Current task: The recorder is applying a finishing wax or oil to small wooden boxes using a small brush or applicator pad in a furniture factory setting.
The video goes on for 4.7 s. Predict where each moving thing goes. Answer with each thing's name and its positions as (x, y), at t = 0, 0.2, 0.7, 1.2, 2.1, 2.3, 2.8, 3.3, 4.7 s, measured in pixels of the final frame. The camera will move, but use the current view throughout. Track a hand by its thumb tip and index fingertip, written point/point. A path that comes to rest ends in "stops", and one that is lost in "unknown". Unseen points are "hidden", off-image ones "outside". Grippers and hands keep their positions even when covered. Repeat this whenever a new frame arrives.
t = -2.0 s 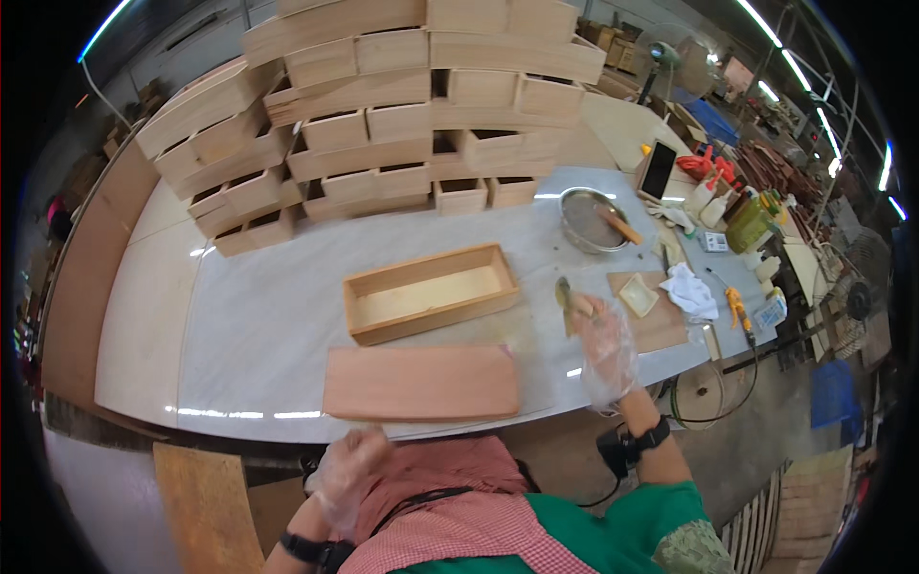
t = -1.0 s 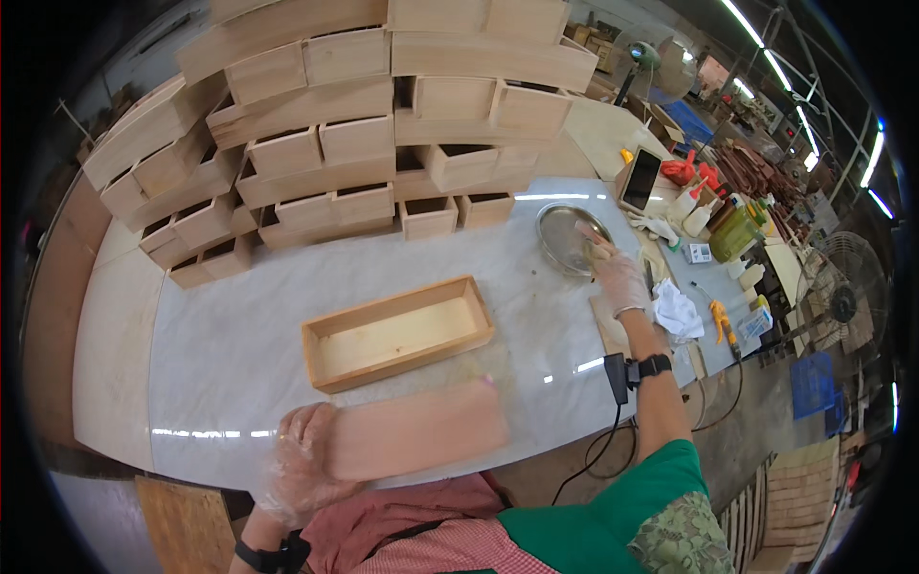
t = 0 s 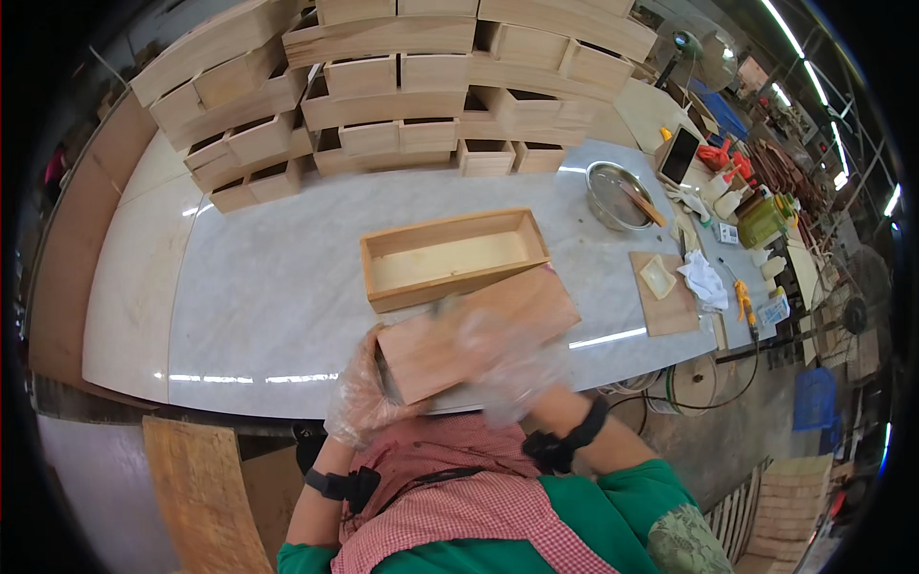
small greenish applicator pad: (451, 309) (468, 305) (438, 332) (393, 332) (544, 283) (540, 266) (545, 277) (599, 277) (246, 402)
left hand: (429, 403)/(385, 329) (433, 409)/(386, 337) (434, 407)/(389, 335) (438, 408)/(396, 336) (426, 413)/(380, 344) (428, 409)/(382, 343) (429, 412)/(387, 346) (378, 408)/(358, 359) unknown
right hand: (463, 354)/(457, 335) (469, 347)/(459, 319) (467, 358)/(458, 348) (434, 365)/(417, 349) (563, 308)/(551, 282) (567, 299)/(553, 270) (559, 297)/(554, 286) (604, 313)/(600, 298) (270, 413)/(266, 407)

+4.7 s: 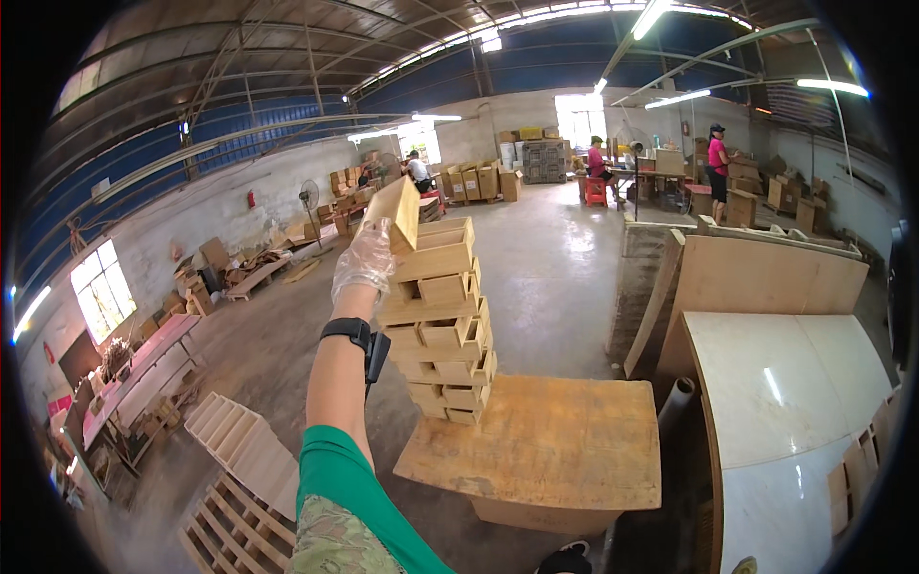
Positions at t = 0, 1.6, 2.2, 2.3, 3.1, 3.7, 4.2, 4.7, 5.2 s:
left hand: (394, 259)/(385, 222) (719, 548)/(739, 532) unknown

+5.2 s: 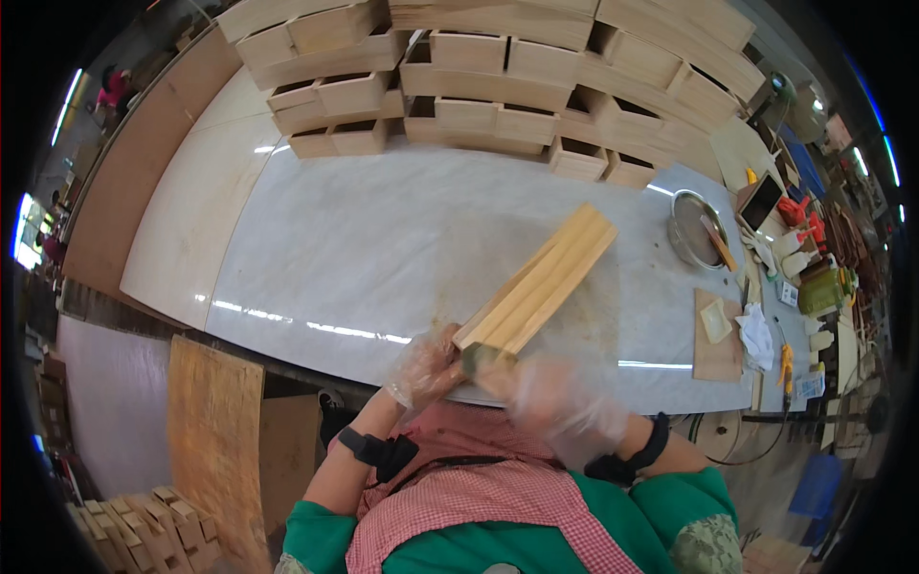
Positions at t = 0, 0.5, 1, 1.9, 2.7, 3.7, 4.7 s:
rectangular wooden box: (534, 287) (536, 290) (536, 292) (548, 353) (573, 263) (580, 256) (574, 278)
small greenish applicator pad: (480, 360) (446, 333) (585, 200) (537, 293) (563, 213) (585, 162) (530, 226)
left hand: (483, 363)/(469, 340) (486, 364)/(483, 337) (487, 365)/(475, 342) (532, 338)/(524, 297) (534, 275)/(538, 252) (537, 278)/(541, 248) (526, 280)/(532, 262)
right hand: (524, 378)/(506, 356) (491, 372)/(458, 344) (597, 216)/(595, 200) (584, 346)/(556, 299) (634, 237)/(607, 188) (626, 211)/(607, 183) (591, 297)/(568, 267)

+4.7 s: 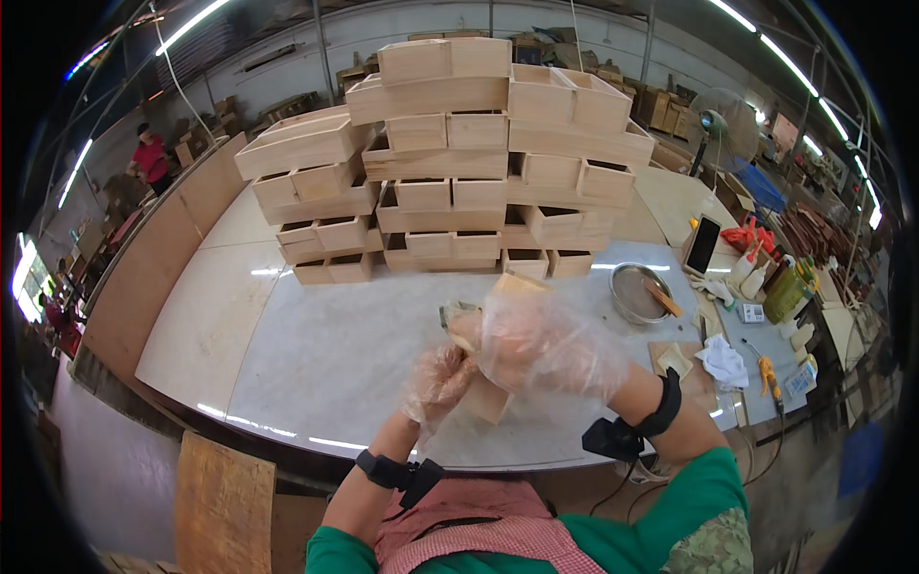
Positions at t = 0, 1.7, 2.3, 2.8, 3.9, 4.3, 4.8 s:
rectangular wooden box: (498, 349) (465, 397) (467, 394) (476, 392) stops
small greenish applicator pad: (455, 319) (531, 356) (525, 318) (503, 352) (642, 301) (590, 312) (494, 359)
left hand: (477, 361)/(481, 349) (459, 390)/(444, 348) (441, 462)/(423, 433) (454, 456)/(429, 430) (452, 460)/(441, 436) (454, 457)/(437, 426) (456, 459)/(432, 429)
right hand: (503, 356)/(484, 339) (546, 373)/(536, 363) (528, 343)/(526, 341) (521, 369)/(510, 350) (645, 304)/(648, 299) (594, 329)/(589, 317) (511, 382)/(509, 383)

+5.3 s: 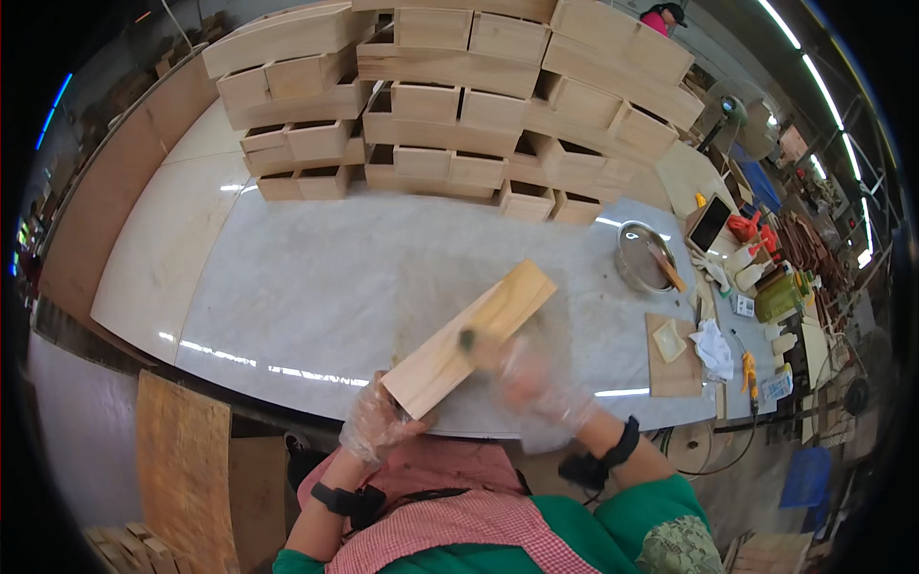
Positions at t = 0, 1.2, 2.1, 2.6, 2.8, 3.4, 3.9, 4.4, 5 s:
rectangular wooden box: (468, 339) (472, 320) (472, 329) (470, 335) (475, 336) (456, 335) (469, 331) (447, 323) (405, 314)
small greenish applicator pad: (471, 342) (401, 377) (388, 384) (405, 399) (535, 289) (445, 338) (392, 408) hidden hidden
left hand: (436, 419)/(404, 381) (432, 416)/(413, 356) (442, 416)/(418, 368) (415, 399)/(417, 371) (440, 412)/(408, 371) (423, 411)/(404, 375) (441, 415)/(424, 357) (410, 404)/(389, 343) (395, 347)/(379, 258)
right hand: (498, 350)/(492, 325) (419, 402)/(416, 396) (412, 408)/(404, 391) (428, 414)/(416, 397) (531, 345)/(523, 318) (478, 349)/(476, 333) (403, 431)/(401, 418) (378, 423)/(389, 417) (450, 317)/(454, 289)

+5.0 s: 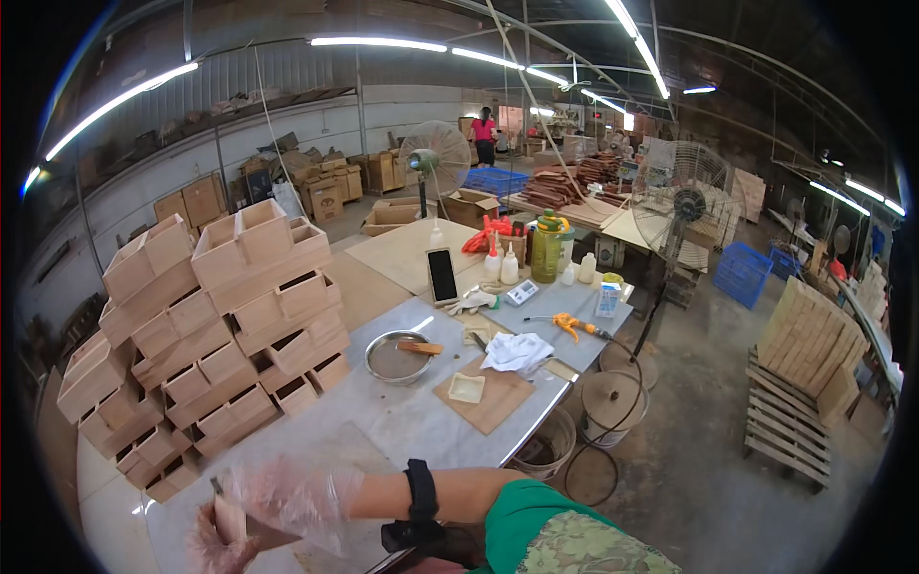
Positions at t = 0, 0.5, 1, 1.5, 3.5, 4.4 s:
rectangular wooden box: (256, 522) (284, 493) (302, 463) (311, 447) (302, 453) (295, 457)
small greenish applicator pad: hidden hidden (271, 413) (274, 456) (279, 396) (273, 426)
left hand: (258, 542)/(223, 500) (283, 483)/(254, 454) (315, 466)/(274, 436) (321, 463)/(289, 440) (314, 472)/(280, 438) (314, 474)/(280, 445)
right hand: (259, 508)/(250, 493) (269, 462)/(262, 450) (298, 427)/(290, 412) (306, 459)/(279, 451) (300, 403)/(278, 394) (303, 437)/(282, 431)

